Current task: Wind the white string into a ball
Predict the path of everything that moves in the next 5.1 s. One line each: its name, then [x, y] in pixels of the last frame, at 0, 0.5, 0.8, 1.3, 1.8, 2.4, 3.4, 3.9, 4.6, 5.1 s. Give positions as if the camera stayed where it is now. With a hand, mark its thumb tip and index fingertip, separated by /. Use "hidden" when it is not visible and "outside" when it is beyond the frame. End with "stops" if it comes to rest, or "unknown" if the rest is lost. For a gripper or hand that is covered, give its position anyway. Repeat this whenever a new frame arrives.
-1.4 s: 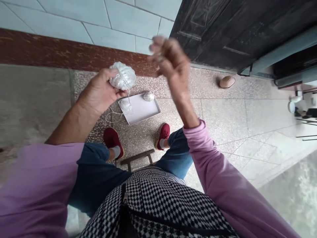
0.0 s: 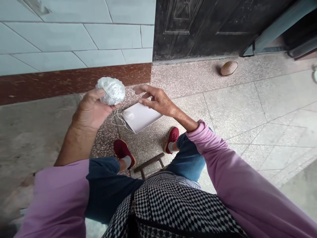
large white string ball: [111, 91] [136, 102] [143, 85] [139, 108] [138, 94] [139, 111] [143, 104] [137, 100] [146, 98] [138, 93]
left hand: [110, 92]/[105, 87] [134, 100]/[139, 100] [142, 97]/[141, 102] [135, 102]/[133, 102] [143, 101]/[136, 104] [135, 105]/[131, 105] [134, 103]/[132, 105] [136, 96]/[130, 97] [133, 103]/[134, 107] [139, 95]/[133, 103]
right hand: [134, 102]/[130, 93] [137, 111]/[128, 91] [139, 95]/[140, 73] [144, 112]/[134, 101] [133, 104]/[133, 83] [142, 117]/[133, 107] [144, 110]/[136, 99] [143, 109]/[130, 84] [154, 101]/[138, 91] [142, 101]/[131, 77]

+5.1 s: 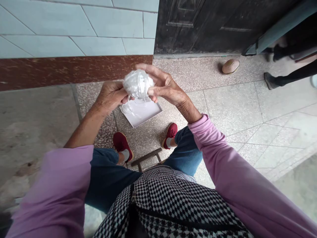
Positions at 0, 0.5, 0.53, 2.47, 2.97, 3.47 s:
large white string ball: [138, 85] [137, 77] [137, 76] hidden hidden [34, 128]
left hand: [139, 87]/[132, 95] [137, 92]/[126, 71] [134, 89]/[123, 71] unknown
right hand: [142, 93]/[131, 68] [134, 82]/[133, 62] [133, 82]/[133, 61] [99, 116]/[101, 108] [187, 90]/[191, 95] [172, 83]/[171, 80]

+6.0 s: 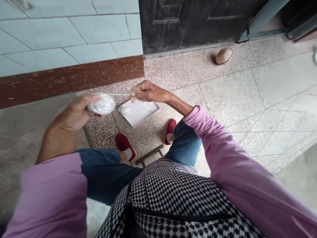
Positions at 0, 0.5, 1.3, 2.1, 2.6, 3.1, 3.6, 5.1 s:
large white string ball: [102, 104] [107, 100] [117, 95] [124, 99] [128, 101] [111, 86] [113, 92] [115, 89]
right hand: [126, 102]/[134, 100] [170, 82]/[164, 81] [118, 80]/[131, 92] [120, 95]/[136, 99] [110, 85]/[135, 91] [119, 99]/[132, 99] [118, 102]/[133, 102] [114, 102]/[132, 102]

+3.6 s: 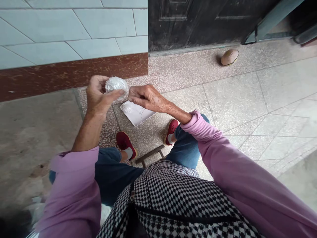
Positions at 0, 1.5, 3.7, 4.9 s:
large white string ball: [116, 89] [118, 87] hidden [135, 93]
right hand: [121, 100]/[137, 101] [118, 100]/[136, 101] [142, 69]/[146, 74] [120, 70]/[142, 81]

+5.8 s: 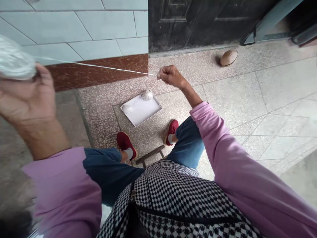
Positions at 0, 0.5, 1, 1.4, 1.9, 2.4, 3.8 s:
large white string ball: [11, 59] [70, 71] [110, 79] [115, 85] [134, 93] [125, 87] [134, 93]
right hand: [152, 74]/[159, 80] [174, 82]/[170, 85] [109, 94]/[122, 96] [115, 99]/[129, 101] [121, 80]/[135, 85] [115, 78]/[135, 86] [119, 74]/[140, 82]

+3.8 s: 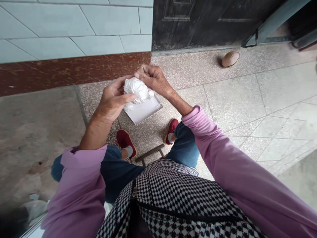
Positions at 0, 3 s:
large white string ball: [136, 90] [28, 58]
left hand: [136, 99]/[132, 79] [25, 38]/[8, 33]
right hand: [123, 70]/[142, 79] [168, 73]/[164, 72]

